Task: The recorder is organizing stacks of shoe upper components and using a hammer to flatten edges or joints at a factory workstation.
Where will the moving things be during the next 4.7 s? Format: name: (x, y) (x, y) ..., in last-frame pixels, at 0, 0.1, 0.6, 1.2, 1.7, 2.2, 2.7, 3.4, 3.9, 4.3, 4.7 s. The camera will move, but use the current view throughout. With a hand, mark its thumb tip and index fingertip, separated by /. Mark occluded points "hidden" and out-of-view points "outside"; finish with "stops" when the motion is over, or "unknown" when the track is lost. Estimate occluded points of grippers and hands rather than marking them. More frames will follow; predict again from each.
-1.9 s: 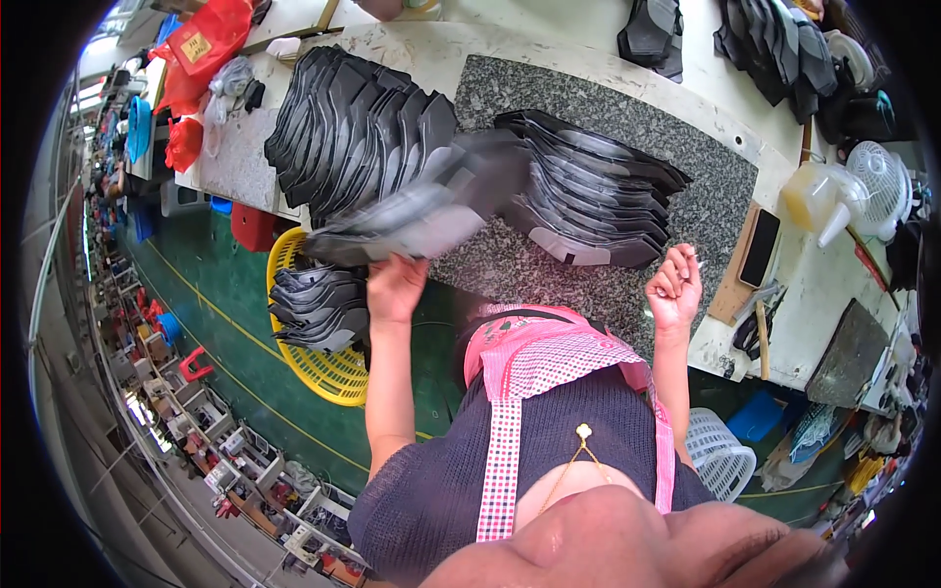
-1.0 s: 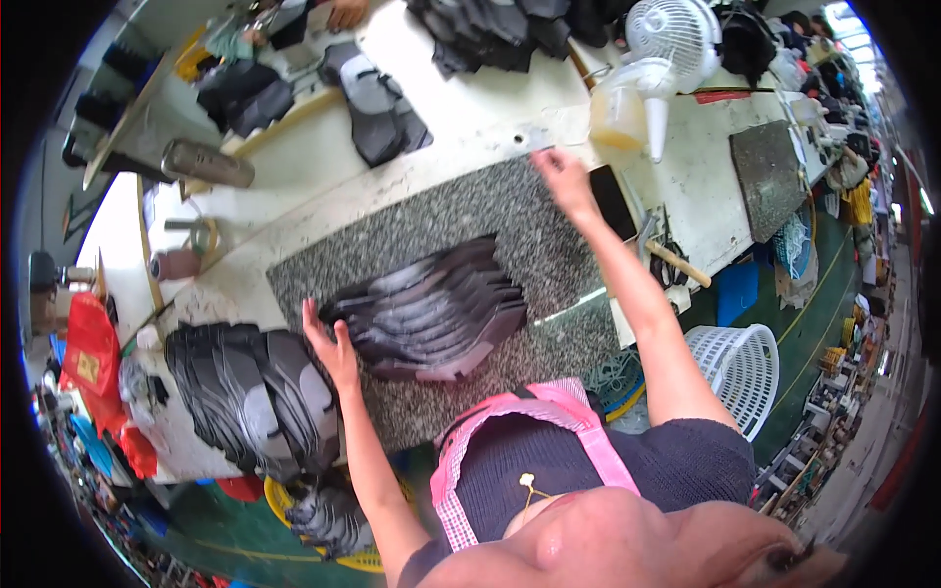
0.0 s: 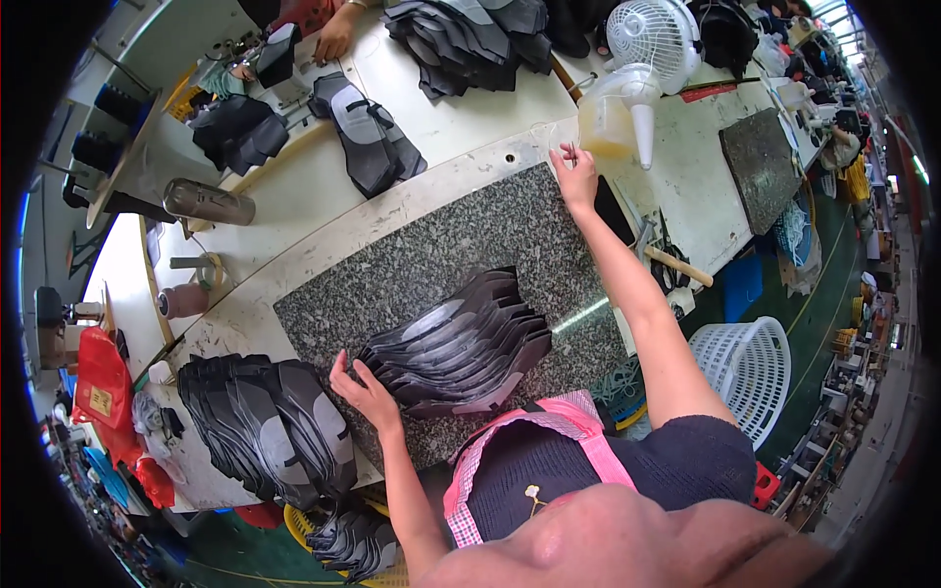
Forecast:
thin white reinforcing tape: (565, 151) (555, 143) (478, 183) (532, 367) (489, 404) (482, 374) (483, 367) (505, 348) (506, 337) (528, 321) (524, 310)
small metal thread snips: hidden hidden hidden hidden hidden (548, 370) (545, 352) (535, 339) (517, 335) (548, 346) (529, 336)
left hand: (357, 364)/(343, 357) (369, 368)/(355, 360) (396, 371)/(394, 361) (472, 458)/(471, 440) (460, 417)/(456, 416) (432, 380)/(426, 378) (434, 377)/(424, 378) (498, 382)/(496, 360) (504, 376)/(503, 346) (520, 340)/(515, 326) (515, 325)/(508, 321)
right hand: (551, 155)/(562, 150) (545, 147)/(559, 144) (482, 205)/(476, 206) (496, 452)/(480, 450) (525, 401)/(523, 397) (535, 370)/(537, 370) (530, 352)/(535, 353) (519, 339)/(528, 338) (513, 335)/(518, 325) (541, 356)/(549, 352) (527, 341)/(539, 346)

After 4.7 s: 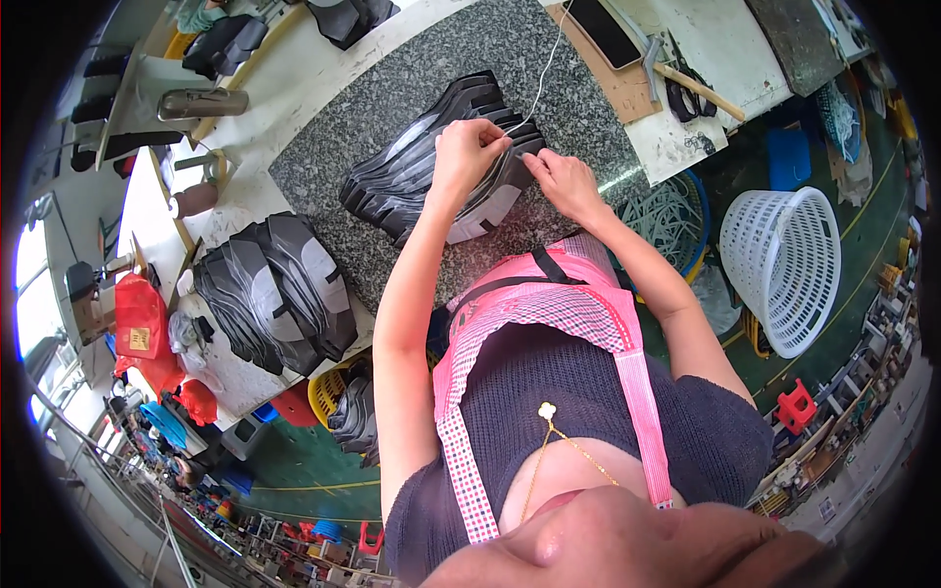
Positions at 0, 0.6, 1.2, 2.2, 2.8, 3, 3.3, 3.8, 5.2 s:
thin white reinforcing tape: (519, 128) (516, 134) (512, 137) (491, 201) (461, 197) (461, 189) (456, 189) (489, 158) (529, 91)
small metal thread snips: (531, 159) (518, 156) (514, 152) hidden (506, 174) (499, 166) (493, 163) (503, 146) (556, 65)
left hand: (509, 143)/(501, 141) (506, 150)/(499, 146) (501, 150)/(494, 147) (482, 245)/(480, 241) (428, 206)/(425, 208) (427, 203)/(422, 207) (410, 204)/(407, 197) (482, 198)/(486, 166) (489, 186)/(496, 153)
right hand: (526, 162)/(545, 172) (509, 162)/(532, 168) (503, 158)/(526, 161) (525, 189)/(504, 182) (503, 179)/(504, 171) (498, 168)/(503, 162) (499, 162)/(502, 157) (509, 147)/(504, 137) (560, 70)/(551, 59)

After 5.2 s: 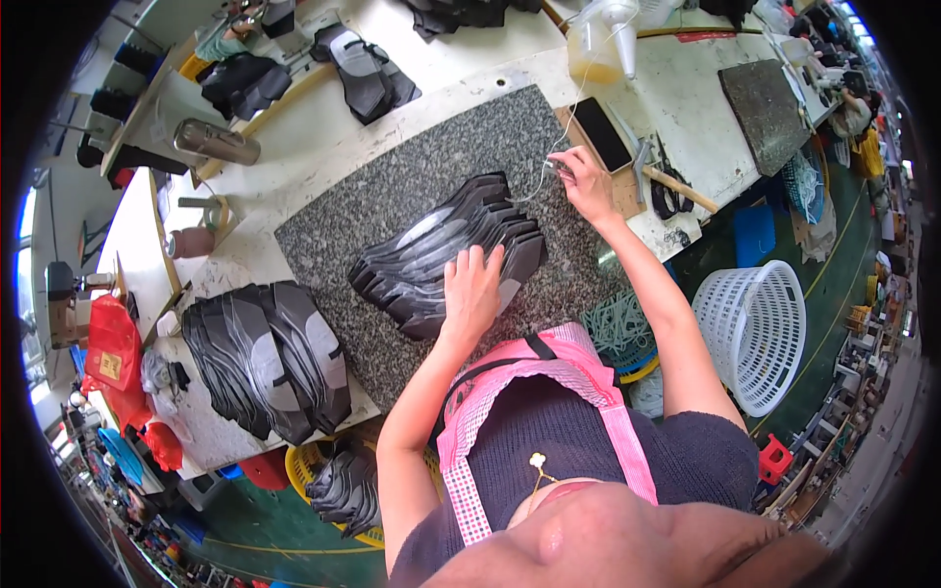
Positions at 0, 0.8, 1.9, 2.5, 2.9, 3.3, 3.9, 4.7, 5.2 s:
thin white reinforcing tape: (532, 191) (538, 238) (412, 311) (427, 302) (420, 296) (425, 283) (452, 255) (476, 218) (516, 197)
small metal thread snips: (559, 168) hidden (524, 281) (541, 278) (536, 278) (533, 263) (516, 244) (526, 213) (526, 238)
left hand: (491, 280)/(500, 250) (483, 312)/(469, 281) (418, 295)/(414, 294) (427, 308)/(425, 303) (418, 291)/(413, 291) (421, 282)/(411, 286) (476, 290)/(476, 267) (491, 272)/(491, 238) (509, 219)/(500, 216)
right hand: (562, 172)/(555, 162) (520, 273)/(518, 268) (510, 284)/(519, 285) (523, 283)/(532, 285) (519, 284)/(528, 285) (516, 267)/(525, 268) (505, 246)/(517, 246) (512, 218)/(517, 200) (521, 242)/(539, 249)

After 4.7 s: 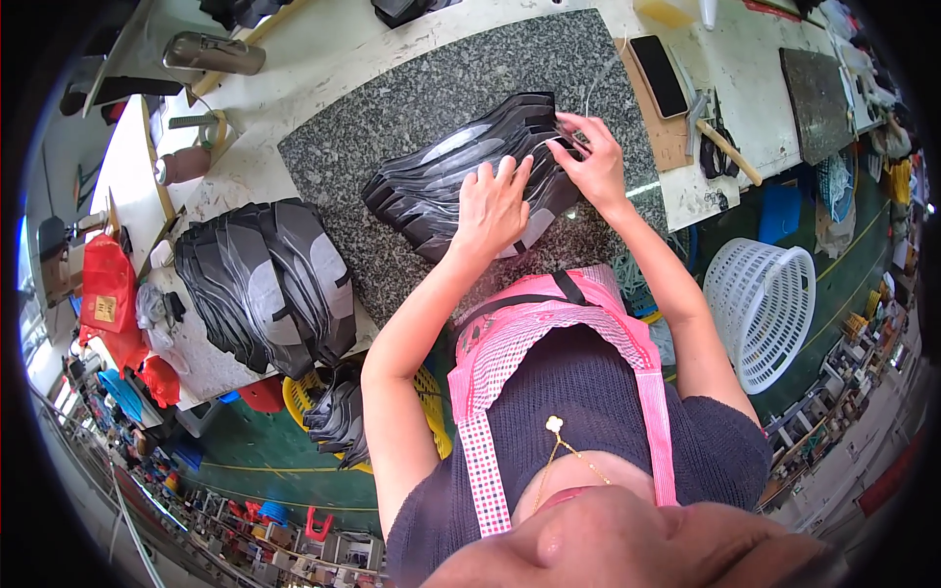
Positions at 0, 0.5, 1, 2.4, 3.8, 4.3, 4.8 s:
thin white reinforcing tape: (545, 144) (592, 127) (593, 134) (460, 181) (583, 100) (583, 100) (572, 86)
small metal thread snips: (570, 141) (565, 166) (545, 153) (518, 158) (528, 143) (558, 139) (597, 87)
left hand: (523, 199)/(528, 162) (549, 144)/(539, 139) (537, 145)/(528, 141) (424, 193)/(416, 193) (514, 96)/(511, 96) (452, 138)/(453, 132) (461, 190)/(460, 179)
right hand: (555, 144)/(563, 125) (559, 171)/(576, 181) (537, 156)/(556, 162) (516, 161)/(523, 158) (521, 150)/(547, 152) (543, 134)/(570, 135) (589, 94)/(589, 89)

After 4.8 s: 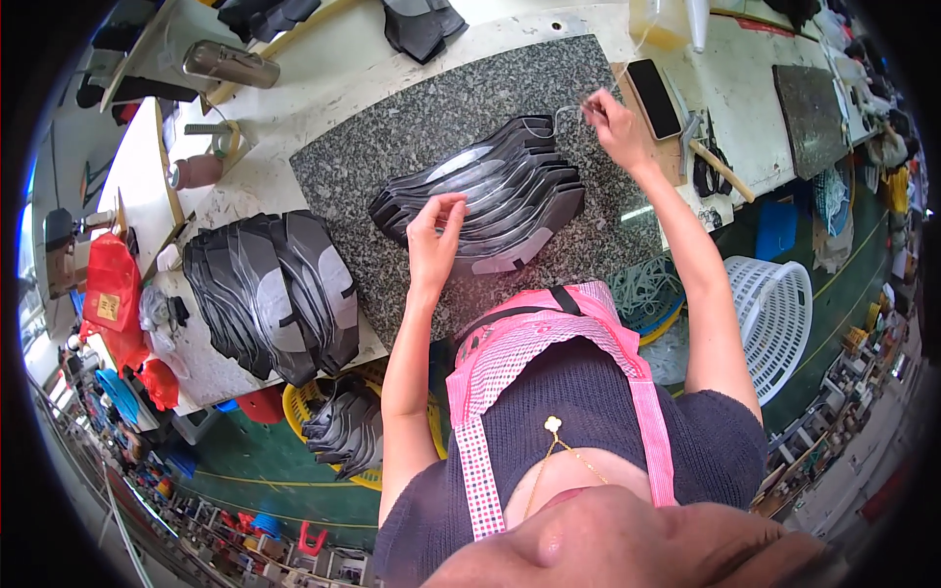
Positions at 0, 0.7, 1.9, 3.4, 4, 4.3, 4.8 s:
thin white reinforcing tape: (568, 110) (446, 207) (502, 142) (464, 226) (437, 162) (444, 153) (523, 98)
small metal thread snips: (594, 110) (533, 195) (523, 153) (529, 224) (510, 149) (516, 141) (543, 139)
left hand: (464, 209)/(463, 198) (432, 209)/(428, 209) (504, 198)/(505, 171) (455, 242)/(453, 240) (428, 193)/(419, 195) (422, 194)/(406, 196) (497, 123)/(490, 111)
right hand: (587, 117)/(587, 112) (516, 200)/(525, 202) (525, 155)/(526, 145) (524, 221)/(516, 216) (502, 153)/(514, 150) (520, 142)/(524, 138) (532, 139)/(557, 147)

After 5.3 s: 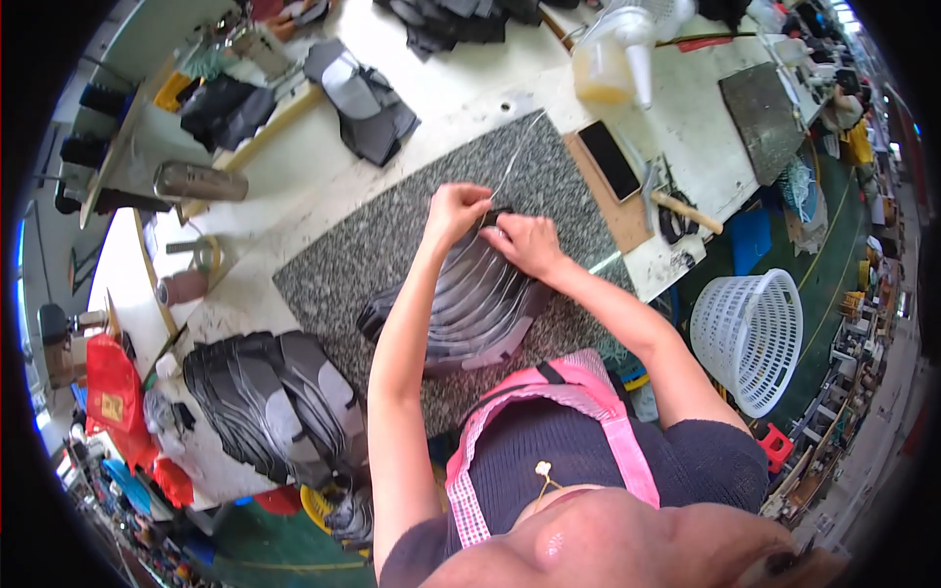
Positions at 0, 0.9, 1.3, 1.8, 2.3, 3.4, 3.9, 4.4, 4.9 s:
thin white reinforcing tape: (501, 184) (514, 181) (499, 241) (458, 296) (444, 276) (443, 261) (461, 242) (472, 234) hidden
small metal thread snips: (491, 228) hidden hidden (506, 280) (496, 255) (465, 240) (477, 231) (484, 225) (543, 189)
left hand: (492, 203)/(491, 193) (492, 222)/(488, 221) (492, 250)/(492, 248) (434, 314)/(432, 313) (416, 292)/(413, 294) (436, 283)/(433, 270) (470, 268)/(460, 249) (470, 268)/(470, 241) (466, 276)/(460, 252)
right hand: (488, 237)/(510, 235) (541, 135)/(550, 168) (498, 239)/(497, 219) (486, 288)/(486, 291) (474, 266)/(484, 261) (458, 245)/(471, 238) (471, 236)/(483, 228) (484, 226)/(490, 223) (530, 195)/(538, 191)

